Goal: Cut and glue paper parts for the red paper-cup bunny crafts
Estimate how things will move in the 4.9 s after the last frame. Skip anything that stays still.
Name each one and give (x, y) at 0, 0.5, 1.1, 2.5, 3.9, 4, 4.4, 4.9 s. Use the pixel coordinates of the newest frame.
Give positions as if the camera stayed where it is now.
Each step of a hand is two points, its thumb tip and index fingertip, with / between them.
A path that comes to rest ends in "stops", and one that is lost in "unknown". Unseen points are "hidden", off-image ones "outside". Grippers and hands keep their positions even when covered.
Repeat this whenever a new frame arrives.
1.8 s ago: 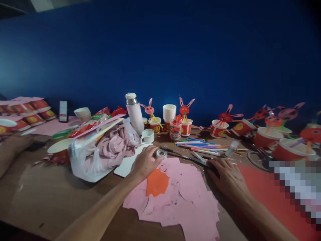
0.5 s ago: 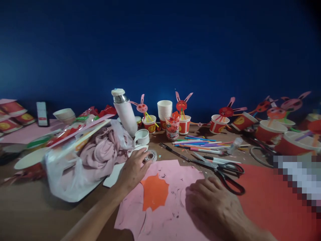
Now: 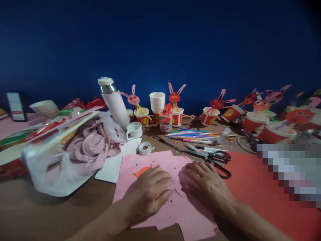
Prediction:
orange paper scrap: (142, 171) (142, 171) (151, 181) (193, 163) (180, 184) (180, 186) (178, 183) (178, 184)
left hand: (170, 189)/(175, 188) (167, 186)/(172, 189) (145, 172)/(142, 169) (160, 170)/(159, 171) (176, 201)/(178, 192) (173, 195)/(175, 194) (173, 188)/(175, 192) (176, 189)/(177, 196)
right hand: (186, 185)/(182, 175) (190, 178)/(188, 181) (190, 175)/(185, 173) (206, 165)/(210, 179) (194, 181)/(196, 195) (193, 183)/(194, 196) (191, 188)/(198, 203) (192, 190)/(199, 206)

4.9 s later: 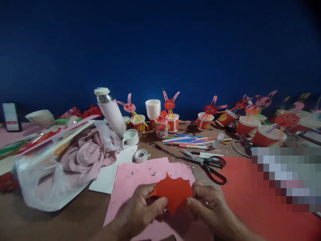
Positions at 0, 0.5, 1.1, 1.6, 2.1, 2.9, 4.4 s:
orange paper scrap: (173, 192) (176, 189) (169, 177) (163, 175) (165, 196) (166, 198) (166, 198)
translucent glue stick: (219, 140) (219, 140) (219, 140) (219, 140) (219, 140) (219, 141) (174, 198)
left hand: (170, 198)/(172, 205) (165, 192)/(164, 201) (159, 182)/(151, 198) (152, 177)/(147, 190) (154, 190)/(142, 197) (154, 195)/(158, 197) (153, 188)/(161, 185)
right hand: (187, 198)/(195, 215) (187, 194)/(196, 212) (192, 178)/(190, 185) (184, 194)/(180, 196) (184, 195)/(180, 190) (222, 144)/(219, 142) (158, 206)/(159, 203)

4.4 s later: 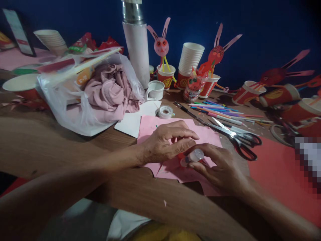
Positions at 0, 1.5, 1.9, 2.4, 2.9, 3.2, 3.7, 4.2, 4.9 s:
black gel pen: (192, 115) (192, 115) (192, 115) (192, 115) (192, 115) (191, 113) (210, 102) (207, 109) (208, 134)
clear and black pen cap: (180, 106) (180, 106) (180, 106) (180, 106) (180, 106) (180, 106) (197, 86) (192, 92) (177, 129)
left hand: (193, 142)/(200, 143) (200, 158)/(203, 144) (199, 159)/(204, 147) (198, 158)/(203, 148) (197, 159)/(204, 150) (196, 158)/(204, 152) (206, 157)/(207, 154) (210, 155)/(209, 157) (194, 123)/(175, 135)
right hand: (191, 160)/(189, 157) (221, 146)/(212, 138) (247, 123)/(242, 125) (239, 126)/(234, 126) (213, 117)/(210, 119) (198, 114)/(197, 117) (220, 110)/(216, 114) (220, 118)/(215, 120) (218, 136)/(212, 141)

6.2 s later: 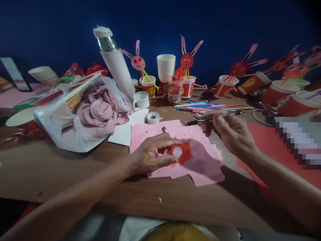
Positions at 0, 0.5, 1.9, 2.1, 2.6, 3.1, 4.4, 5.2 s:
black gel pen: (212, 119) (192, 131) (160, 129) (159, 128) (170, 129) (187, 135) (191, 181) (175, 190)
left hand: (178, 161)/(184, 145) (180, 153)/(185, 152) (178, 155)/(180, 161) (179, 155)/(178, 162) (179, 153)/(176, 163) (180, 153)/(180, 162) (180, 154)/(181, 160) (180, 154)/(179, 162)
right hand: (214, 116)/(202, 121) (189, 127)/(187, 136) (160, 130)/(167, 139) (160, 130)/(167, 138) (170, 129)/(173, 137) (185, 138)/(188, 149) (193, 181)/(186, 180) (175, 181)/(172, 180)

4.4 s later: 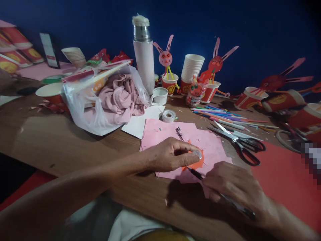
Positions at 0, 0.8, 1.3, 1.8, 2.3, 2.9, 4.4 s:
translucent glue stick: (196, 156) (196, 156) (196, 156) (195, 156) (196, 155) (196, 156) (194, 146)
black gel pen: (221, 195) (201, 199) (214, 202) (227, 174) (219, 145) (190, 128) (231, 138)
left hand: (200, 160)/(198, 166) (200, 160)/(197, 168) (200, 159)/(197, 167) (201, 159)/(200, 167) (201, 159)/(197, 169) (199, 159)/(198, 164) (195, 144)/(195, 144)
right hand: (212, 193)/(203, 190) (192, 188)/(188, 186) (206, 195)/(196, 190) (217, 172)/(210, 171) (213, 145)/(206, 153) (185, 129)/(186, 141) (236, 134)/(226, 136)

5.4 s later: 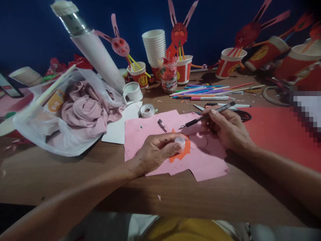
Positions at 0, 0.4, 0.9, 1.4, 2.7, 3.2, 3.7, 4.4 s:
black gel pen: (208, 116) (208, 117) (207, 117) (213, 117) (172, 113) (172, 114) (169, 114) (187, 113)
left hand: (183, 146)/(186, 140) (187, 144)/(188, 147) (183, 145)/(184, 149) (188, 147)/(191, 149) (188, 148)/(186, 157) (187, 148)/(185, 159) (186, 148)/(185, 159) (187, 148)/(182, 159)
right hand: (209, 110)/(202, 114) (210, 111)/(203, 116) (209, 111)/(202, 116) (213, 111)/(206, 117) (164, 119)/(172, 126) (165, 121)/(172, 130) (163, 122)/(172, 131) (180, 120)/(185, 126)

